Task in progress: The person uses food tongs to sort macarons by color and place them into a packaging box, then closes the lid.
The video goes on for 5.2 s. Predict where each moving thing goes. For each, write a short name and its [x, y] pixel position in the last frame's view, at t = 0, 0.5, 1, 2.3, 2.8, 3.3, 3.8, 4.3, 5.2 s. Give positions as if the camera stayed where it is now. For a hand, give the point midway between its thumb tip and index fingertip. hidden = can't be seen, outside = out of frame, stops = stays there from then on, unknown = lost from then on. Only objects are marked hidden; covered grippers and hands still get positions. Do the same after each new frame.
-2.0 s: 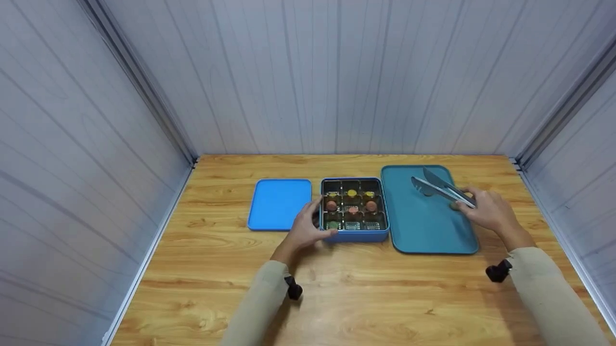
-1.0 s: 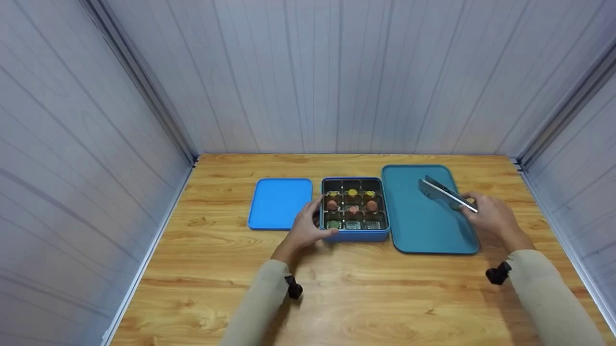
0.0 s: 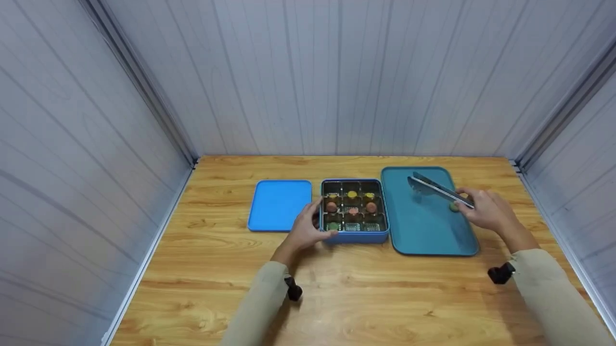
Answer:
metal food tongs: [450, 193] [440, 194] [428, 196] [391, 215] [386, 220] [386, 220] [390, 215] [413, 210] [459, 211]
green macaron: [420, 185] [408, 187] [396, 191] hidden hidden hidden [353, 227] stops
right hand: [452, 198] [442, 197] [429, 199] [396, 216] [392, 221] [391, 221] [398, 217] [418, 213] [463, 215]

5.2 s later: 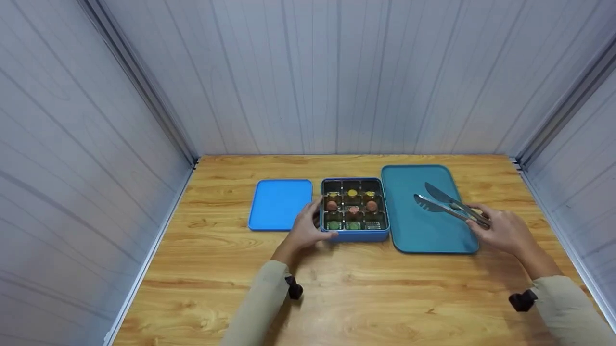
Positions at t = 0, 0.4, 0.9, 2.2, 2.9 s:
metal food tongs: [459, 209] [473, 209] [479, 209] stops
green macaron: [456, 205] [456, 205] [456, 205] [452, 202] [447, 196]
right hand: [463, 213] [478, 214] stops

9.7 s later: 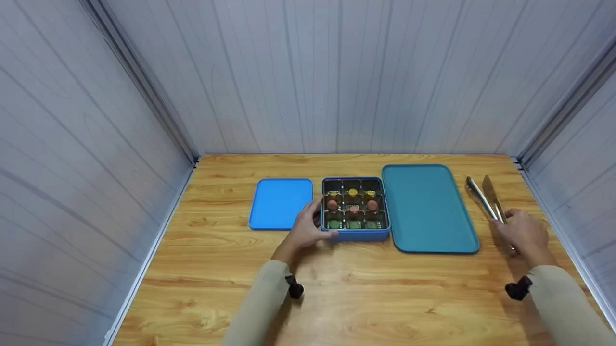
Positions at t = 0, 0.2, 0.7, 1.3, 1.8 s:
left hand: [328, 211] [329, 210] [327, 204] [312, 194] [292, 190]
right hand: [496, 217] [495, 218] [495, 211] [469, 188] [417, 176]

